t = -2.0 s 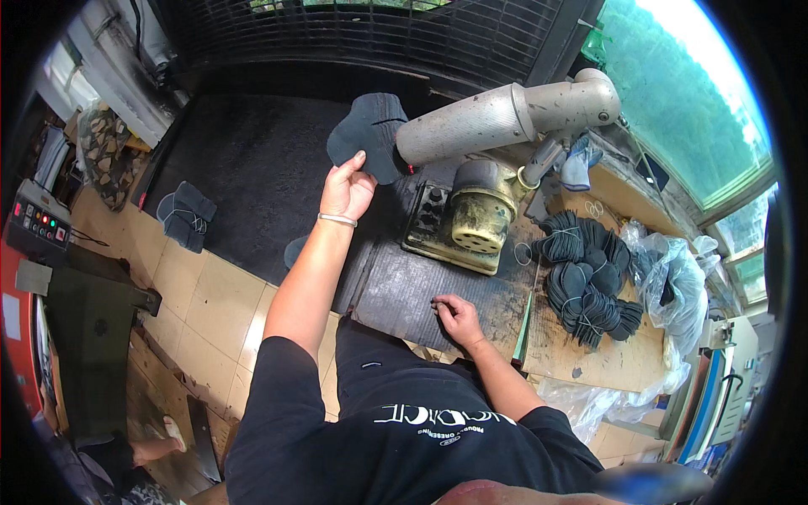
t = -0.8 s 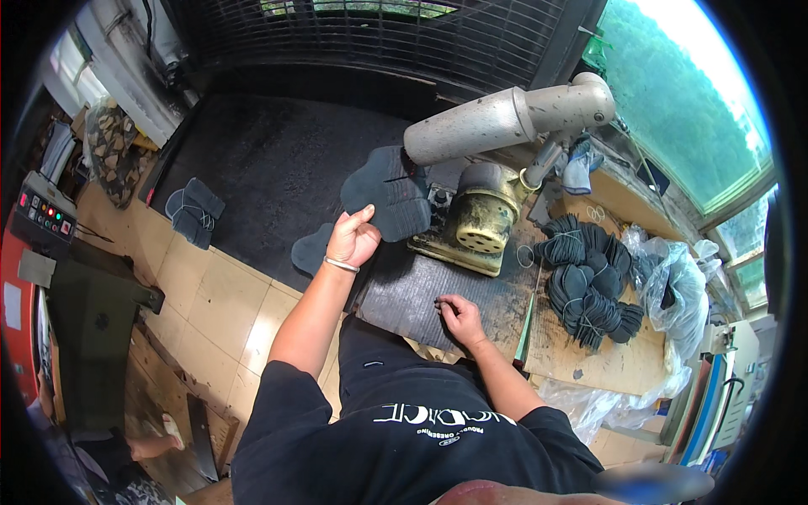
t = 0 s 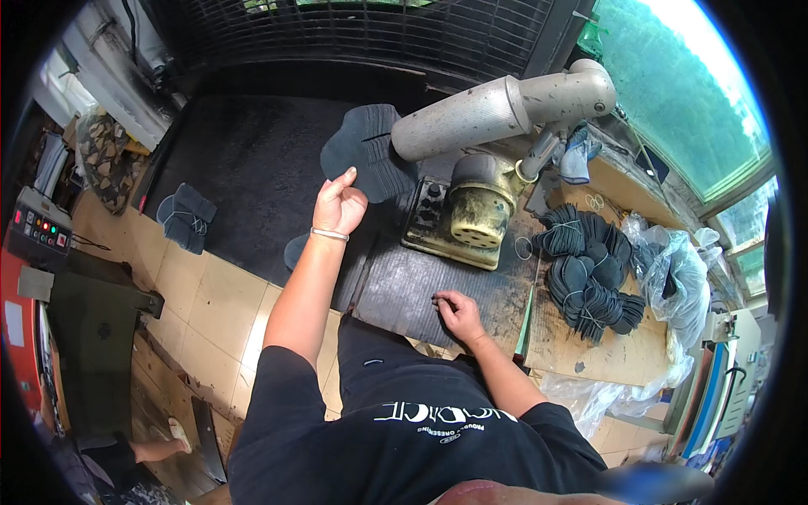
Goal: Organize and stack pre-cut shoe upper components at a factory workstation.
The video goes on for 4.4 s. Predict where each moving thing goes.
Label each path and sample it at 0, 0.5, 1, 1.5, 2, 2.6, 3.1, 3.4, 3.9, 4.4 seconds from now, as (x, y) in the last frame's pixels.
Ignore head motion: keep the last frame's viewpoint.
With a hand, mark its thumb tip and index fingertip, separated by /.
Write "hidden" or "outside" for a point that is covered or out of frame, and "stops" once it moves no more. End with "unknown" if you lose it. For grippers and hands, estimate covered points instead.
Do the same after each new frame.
thick stack of dark shoe upper pieces: (369, 153) (355, 124) (356, 127) (368, 153) (374, 181) (369, 221) (371, 179) (340, 170) (352, 187) (359, 184)
left hand: (348, 173)/(344, 173) (340, 145)/(337, 142) (343, 148)/(340, 146) (345, 176)/(340, 179) (347, 202)/(353, 192) (342, 239)/(349, 223) (344, 201)/(348, 192) (327, 186)/(332, 178) (335, 213)/(339, 194) (355, 207)/(351, 184)
right hand: (443, 301)/(439, 297) (443, 302)/(439, 298) (443, 302)/(438, 297) (443, 302)/(439, 297) (436, 290)/(429, 279) (430, 211)/(397, 199) (398, 199)/(383, 181) (352, 207)/(354, 172) (366, 205)/(368, 186) (384, 197)/(382, 178)

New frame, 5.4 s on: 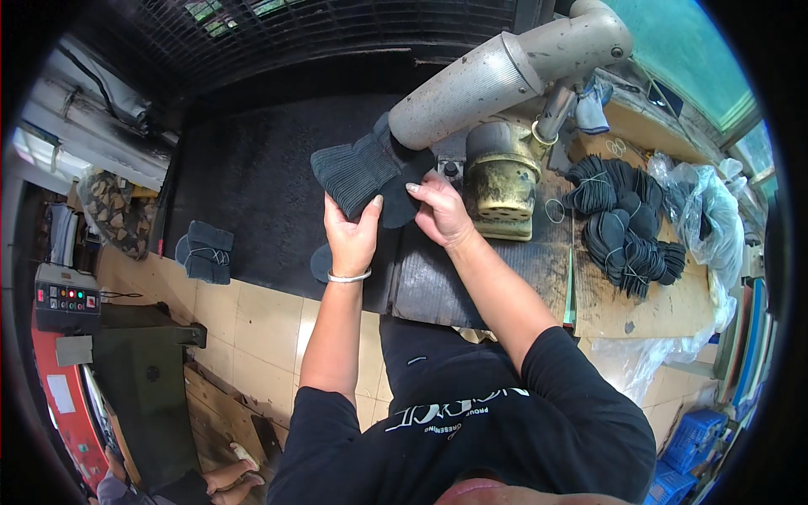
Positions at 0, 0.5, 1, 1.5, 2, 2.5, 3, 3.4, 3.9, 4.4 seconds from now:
thick stack of dark shoe upper pieces: (372, 172) (380, 178) (390, 170) (384, 188) (378, 196) (377, 149) (391, 165) (394, 167) (404, 164) (407, 158)
left hand: (377, 200)/(353, 174) (386, 206)/(363, 179) (395, 196)/(373, 168) (388, 216)/(367, 193) (382, 226)/(364, 203) (382, 170)/(363, 147) (392, 185)/(374, 158) (394, 185)/(378, 160) (403, 183)/(389, 158) (401, 171)/(393, 148)
right hand: (412, 186)/(404, 174) (419, 195)/(412, 180) (429, 184)/(420, 164) (421, 203)/(411, 183) (417, 211)/(408, 190) (421, 167)/(408, 149) (431, 182)/(421, 165) (432, 184)/(424, 168) (442, 183)/(430, 161) (435, 169)/(425, 150)

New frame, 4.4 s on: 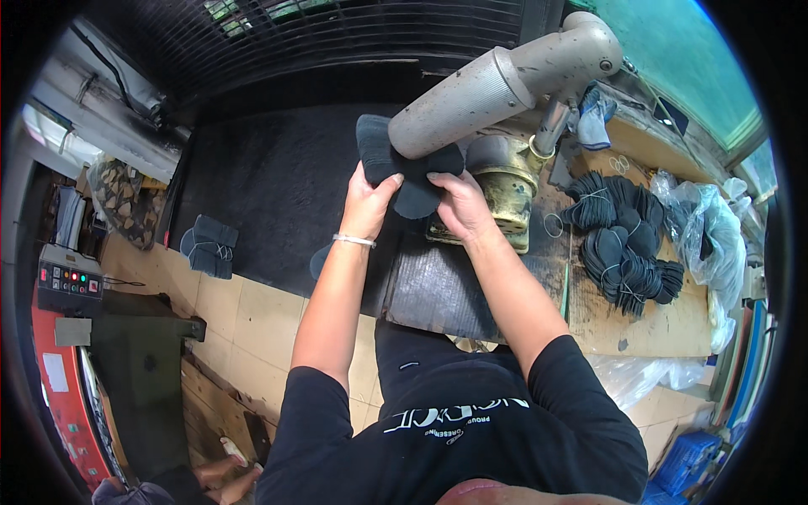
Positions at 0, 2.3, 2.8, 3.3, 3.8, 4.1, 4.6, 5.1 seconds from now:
thick stack of dark shoe upper pieces: (407, 167) (425, 184) (429, 185) (422, 190) (432, 185) (433, 191) (429, 201) (411, 186)
left hand: (400, 179)/(394, 157) (409, 198)/(402, 165) (415, 199)/(406, 164) (409, 205)/(398, 169) (414, 189)/(396, 152) (414, 201)/(394, 162) (412, 215)/(390, 179) (397, 208)/(377, 173)
right hand: (433, 178)/(424, 159) (441, 207)/(450, 178) (444, 212)/(453, 182) (436, 221)/(444, 190) (439, 208)/(447, 180) (441, 219)/(449, 191) (440, 233)/(448, 203) (428, 220)/(438, 185)

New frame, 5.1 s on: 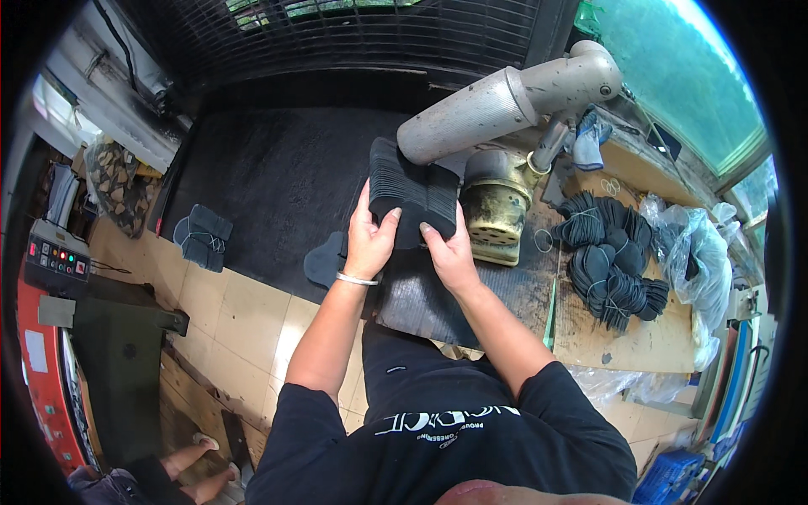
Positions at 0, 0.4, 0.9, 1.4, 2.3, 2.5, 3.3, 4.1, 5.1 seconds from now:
thick stack of dark shoe upper pieces: (413, 192) (395, 183) (419, 237) (457, 290) (378, 280) (327, 263) (319, 288) (474, 288) (473, 292)
left hand: (398, 212)/(381, 177) (381, 205)/(362, 171) (403, 262)/(395, 233) (440, 307)/(443, 275) (369, 275)/(360, 244) (324, 253)/(325, 234) (302, 290)/(305, 292) (463, 314)/(463, 254) (476, 322)/(464, 264)
right hand: (427, 226)/(438, 193) (411, 216)/(423, 181) (437, 270)/(458, 215) (461, 310)/(472, 275) (384, 287)/(387, 271) (336, 271)/(342, 268) (319, 288)/(332, 281) (482, 318)/(490, 266) (465, 326)/(495, 268)

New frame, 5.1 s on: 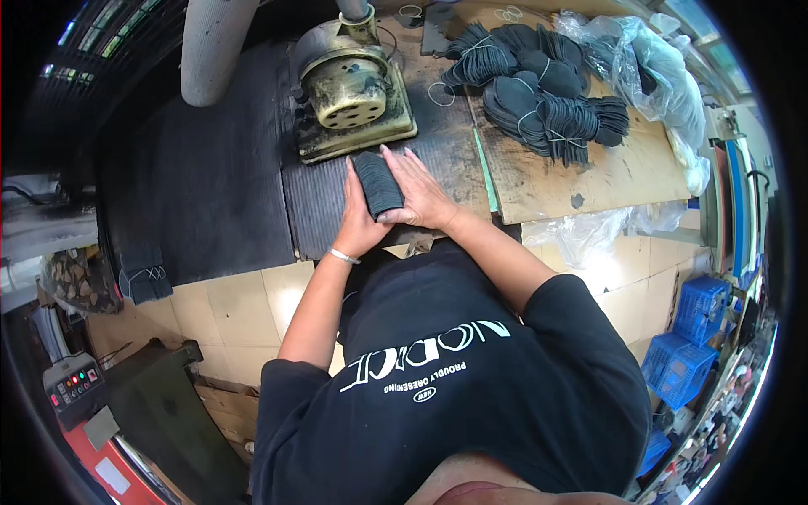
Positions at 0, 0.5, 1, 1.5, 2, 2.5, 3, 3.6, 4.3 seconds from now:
thick stack of dark shoe upper pieces: (377, 184) (387, 181) (384, 181) (376, 190) (349, 204) (350, 209) (364, 207) (361, 192) (373, 187)
white rubber band: (441, 93) (441, 93) (441, 93) (441, 93) (439, 94) (416, 114) (387, 142) (386, 176) (356, 204)
left hand: (400, 214)/(353, 160) (394, 211)/(354, 164) (383, 215)/(359, 166) (370, 217)/(369, 183) (339, 224)/(339, 196) (321, 234)/(350, 193) (351, 232)/(346, 190) (366, 219)/(323, 169) (377, 219)/(335, 175)
right hand: (381, 225)/(389, 148) (416, 204)/(396, 152) (413, 205)/(396, 154) (389, 214)/(381, 173) (449, 110)/(448, 101) (384, 191)/(371, 189) (417, 142)/(395, 131) (406, 188)/(382, 158) (396, 211)/(394, 203)

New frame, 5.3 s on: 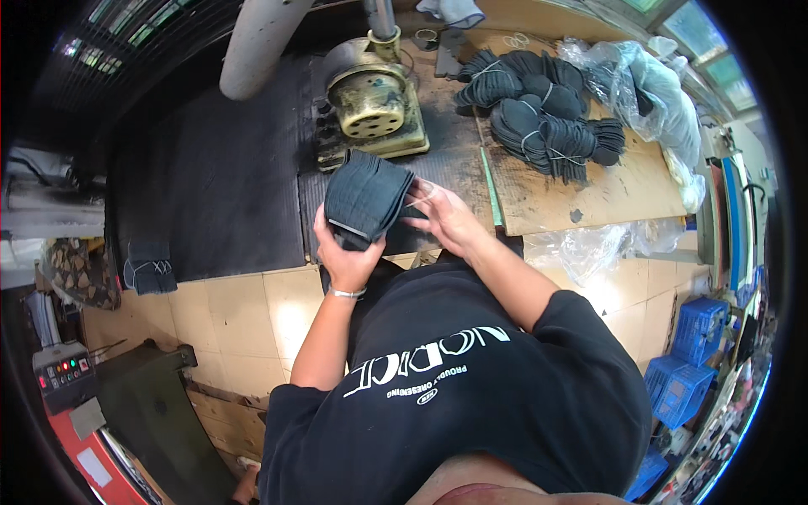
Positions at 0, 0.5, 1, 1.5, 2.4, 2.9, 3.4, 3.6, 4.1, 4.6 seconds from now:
thick stack of dark shoe upper pieces: (367, 198) (405, 239) (395, 199) (391, 191) (380, 203) (377, 197) (370, 200) (373, 201) (373, 201) (380, 205)
white rubber band: (353, 231) (426, 214) (415, 188) (408, 179) (379, 202) (379, 195) (367, 198) (365, 202) (359, 205) (396, 196)
left hand: (383, 231)/(324, 202) (383, 262)/(385, 225) (385, 228)/(355, 178) (395, 219)/(360, 168) (388, 203)/(357, 183) (360, 193)/(370, 199) (370, 211)/(368, 203) (375, 212)/(366, 204) (379, 213)/(368, 201) (373, 236)/(350, 186)
right hand: (432, 184)/(419, 176) (417, 179)/(403, 187) (425, 211)/(408, 169) (425, 210)/(418, 176) (413, 202)/(405, 169) (420, 197)/(415, 184) (393, 198)/(395, 192) (399, 207)/(402, 200) (382, 202)/(382, 199) (408, 220)/(385, 162)

